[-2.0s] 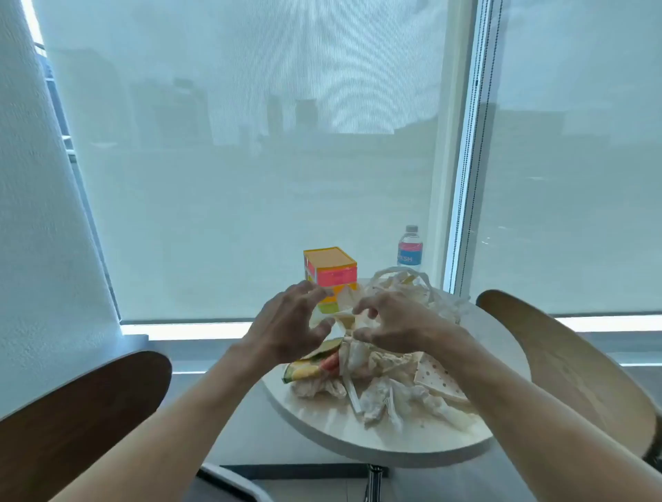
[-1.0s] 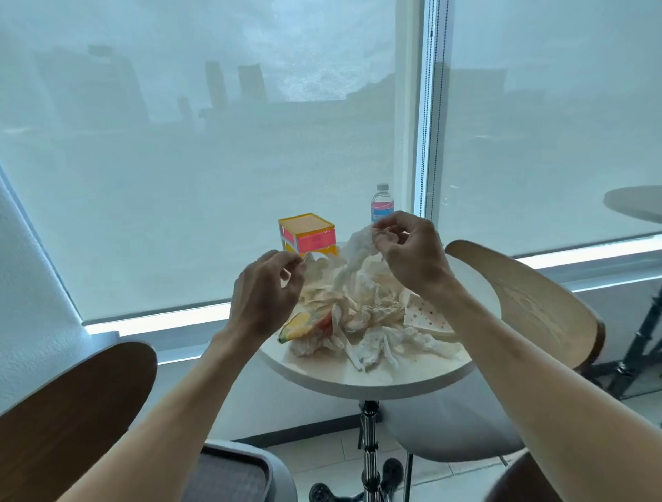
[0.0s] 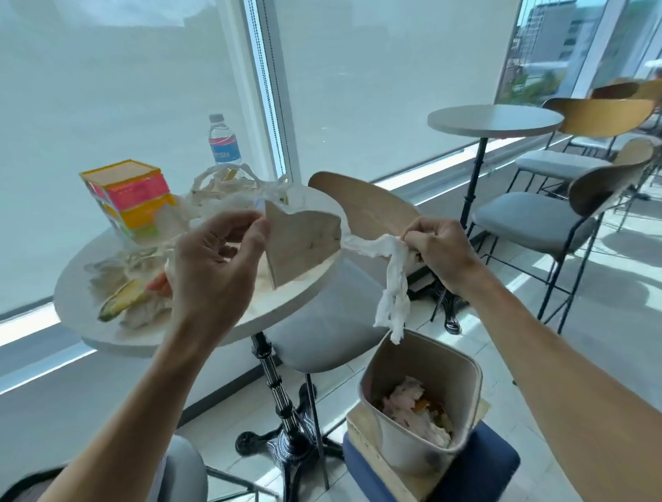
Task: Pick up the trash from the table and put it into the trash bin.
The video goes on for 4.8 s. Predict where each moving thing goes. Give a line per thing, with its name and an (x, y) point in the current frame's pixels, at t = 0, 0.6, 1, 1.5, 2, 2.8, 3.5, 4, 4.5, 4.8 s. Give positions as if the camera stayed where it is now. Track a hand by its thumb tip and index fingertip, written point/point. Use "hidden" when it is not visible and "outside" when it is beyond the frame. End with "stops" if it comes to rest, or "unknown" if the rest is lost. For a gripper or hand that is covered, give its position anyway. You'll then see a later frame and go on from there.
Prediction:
stained paper wrapper: (300, 242) (380, 311) (399, 367) (412, 409) (412, 409) (412, 409) (412, 409) (412, 409) hidden hidden
long white tissue: (391, 277) (448, 368) (456, 396) hidden hidden hidden hidden hidden hidden hidden
small white tissue: (227, 292) (227, 292) (227, 292) (227, 292) (227, 274) (225, 240) (359, 235) (422, 288) (450, 398) hidden
dotted paper wrapper: (289, 244) (289, 244) (289, 244) (289, 244) (289, 244) (287, 249) (376, 239) (428, 370) (426, 397) (426, 397)
left hand: (262, 218)/(273, 215) (382, 289)/(391, 287) (408, 340)/(413, 339) (342, 288)/(342, 278) (224, 277)/(222, 268) (233, 241)/(232, 231) (357, 222)/(362, 219) (420, 277)/(425, 272) (415, 320)/(412, 301) (363, 277)/(362, 261)
right hand: (409, 242)/(403, 248) (448, 342)/(438, 347) (429, 290)/(422, 292) (333, 260)/(324, 263) (272, 267)/(261, 266) (302, 237)/(291, 224) (378, 226)/(381, 231) (434, 332)/(433, 330) (409, 277)/(406, 278) (344, 235)/(339, 235)

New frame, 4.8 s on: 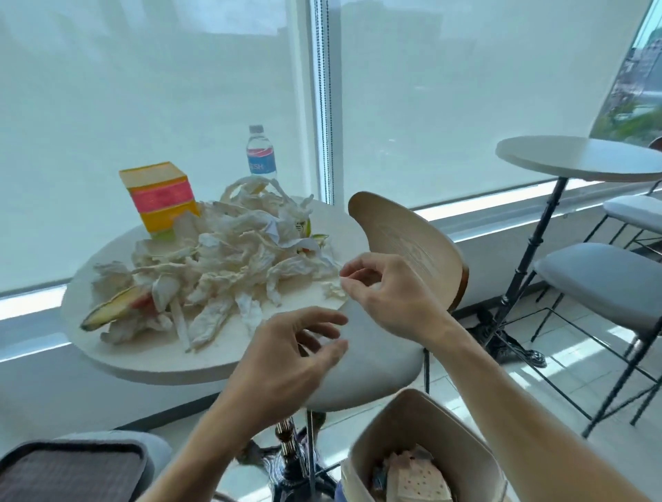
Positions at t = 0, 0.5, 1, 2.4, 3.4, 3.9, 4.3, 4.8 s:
crumpled white napkin: (290, 272) (269, 270) (152, 232) (295, 281) (402, 478) hidden hidden hidden
stained crumpled tissue: hidden hidden (261, 275) (400, 312) hidden hidden hidden hidden
white tissue strip: (249, 311) (249, 311) (249, 311) (249, 311) (249, 311) (249, 311) (249, 311) (242, 296)
left hand: (347, 341)/(351, 320) (219, 293)/(222, 278) (193, 232)/(198, 217) (322, 285)/(319, 275) (383, 370)/(381, 352) (192, 303)/(191, 296) (191, 309)/(195, 298) (214, 308)/(219, 286)
right hand: (342, 279)/(338, 277) (285, 258)/(280, 262) (210, 226)/(189, 218) (405, 296)/(406, 301) (379, 312)/(370, 308) (224, 308)/(224, 277) (236, 303)/(240, 283) (250, 276)/(253, 287)

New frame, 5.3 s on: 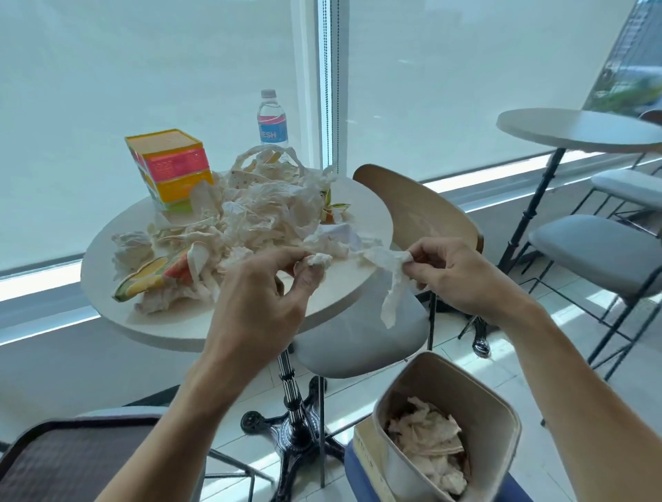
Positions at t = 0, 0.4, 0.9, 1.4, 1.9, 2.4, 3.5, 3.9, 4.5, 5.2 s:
twisted white tissue: (317, 261) (413, 309) (443, 408) hidden hidden hidden hidden hidden hidden hidden
white tissue strip: (391, 275) (447, 368) (459, 452) hidden hidden hidden hidden hidden hidden hidden
small tissue ball: hidden (243, 261) (243, 261) (243, 261) (298, 235) (263, 222) (351, 244) (440, 345) (443, 410) hidden
torn tissue scrap: (371, 251) (371, 251) (371, 251) (371, 251) (371, 251) (371, 251) (438, 288) (446, 401) hidden hidden
left hand: (323, 262)/(324, 256) (426, 313)/(420, 315) (455, 383)/(447, 363) (368, 280)/(371, 272) (275, 247)/(278, 240) (284, 231)/(271, 195) (367, 250)/(360, 225) (458, 359)/(453, 326) (442, 404)/(449, 369) (302, 262)/(297, 247)
right hand: (398, 264)/(395, 273) (445, 359)/(448, 362) (453, 332)/(452, 335) (364, 241)/(359, 239) (308, 229)/(306, 229) (351, 230)/(343, 214) (445, 299)/(444, 295) (449, 387)/(447, 373) (405, 279)/(397, 266) (345, 239)/(330, 233)

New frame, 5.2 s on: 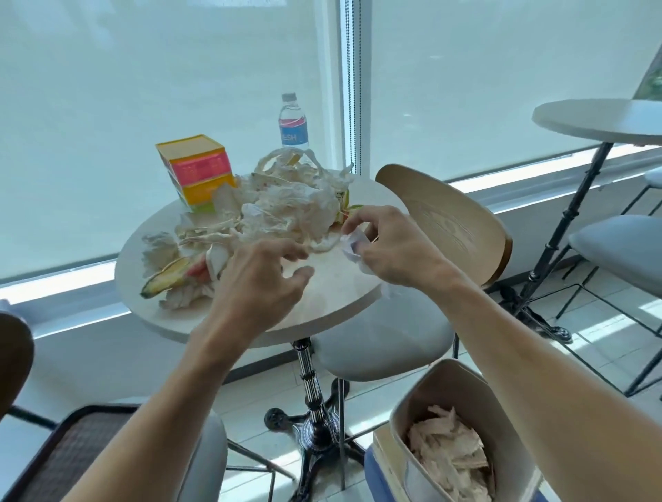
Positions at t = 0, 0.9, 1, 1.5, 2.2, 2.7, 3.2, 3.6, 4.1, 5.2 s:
bluish white paper strip: (355, 246) (455, 328) (460, 337) (485, 448) hidden hidden hidden hidden hidden hidden
flat white tissue piece: hidden (339, 249) (359, 247) (464, 318) (462, 451) hidden hidden hidden hidden hidden
red and yellow food wrapper: (178, 274) (178, 274) (178, 274) (178, 274) (178, 274) (185, 272) (192, 270) (181, 230) (276, 232) (484, 427)
small crumpled tissue: (255, 263) (255, 263) (255, 263) (255, 263) (255, 263) (255, 263) (252, 253) (268, 242) (378, 254) hidden
left hand: (313, 263)/(308, 249) (337, 234)/(341, 231) (355, 238)/(359, 233) (455, 306)/(461, 305) (441, 333)/(445, 323) (232, 264)/(230, 253) (176, 287)/(189, 254) (156, 244)/(156, 229) (257, 233)/(252, 222) (486, 380)/(475, 356)
right hand: (357, 241)/(342, 234) (432, 295)/(430, 295) (439, 310)/(435, 300) (460, 343)/(456, 333) (427, 271)/(420, 267) (259, 266)/(252, 255) (243, 260)/(244, 249) (251, 249)/(257, 239) (368, 256)/(373, 253) (540, 340)/(531, 330)

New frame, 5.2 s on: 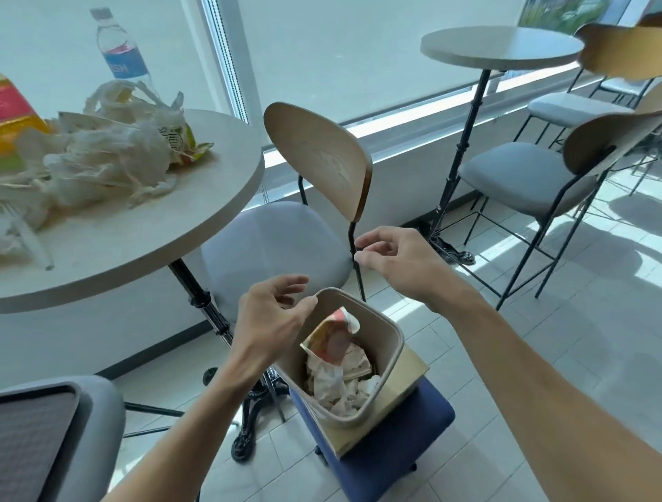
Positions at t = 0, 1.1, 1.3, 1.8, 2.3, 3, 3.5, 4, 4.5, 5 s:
red and yellow food wrapper: (330, 337) hidden hidden hidden hidden (324, 395) (324, 395) (324, 395) hidden hidden
crumpled stained napkin: (15, 223) outside outside outside outside (167, 248) (295, 307) (309, 406) hidden hidden
crumpled white tissue: hidden hidden outside outside (9, 167) (290, 251) (317, 360) hidden hidden hidden
crumpled white tissue: hidden hidden hidden hidden hidden (40, 207) (40, 207) (40, 207) (40, 207) (17, 204)
left hand: (317, 296)/(310, 277) outside outside outside (1, 201)/outside (203, 249)/(192, 240) (298, 309)/(295, 302) (228, 272)/(230, 258) outside outside
right hand: (357, 252)/(354, 245) (2, 215)/outside outside outside (79, 130)/(69, 137) (307, 230)/(304, 235) (336, 270)/(324, 260) (262, 230)/(252, 220) (47, 203)/(42, 201) (22, 202)/(39, 203)

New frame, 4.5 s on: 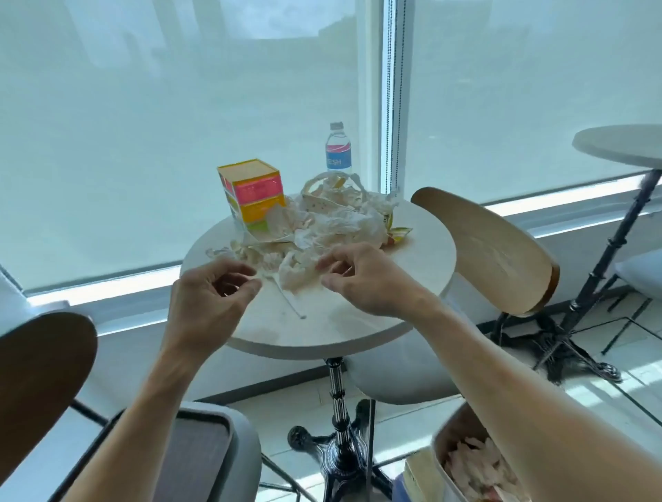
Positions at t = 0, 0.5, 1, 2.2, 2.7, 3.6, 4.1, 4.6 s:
white tissue wad: (216, 263) (214, 262) (215, 247) (472, 316) (543, 428) (505, 466) hidden hidden
crumpled white tissue: (296, 269) (285, 266) (273, 240) (526, 384) outside hidden hidden hidden
large thin white napkin: (346, 228) (346, 228) (346, 228) (346, 228) (346, 228) (346, 228) (342, 232) (331, 183)
left hand: (262, 281)/(258, 271) (231, 275)/(220, 240) (218, 252)/(217, 241) (471, 320)/(473, 300) (540, 430)/(541, 414) (353, 278)/(361, 265) (302, 244)/(304, 235) (318, 205)/(310, 168)
right hand: (322, 273)/(314, 269) (285, 264)/(288, 264) (291, 229)/(293, 237) (511, 348)/(500, 350) (560, 398)/(541, 384) (412, 267)/(402, 267) (371, 231)/(364, 218) (365, 162)/(361, 154)

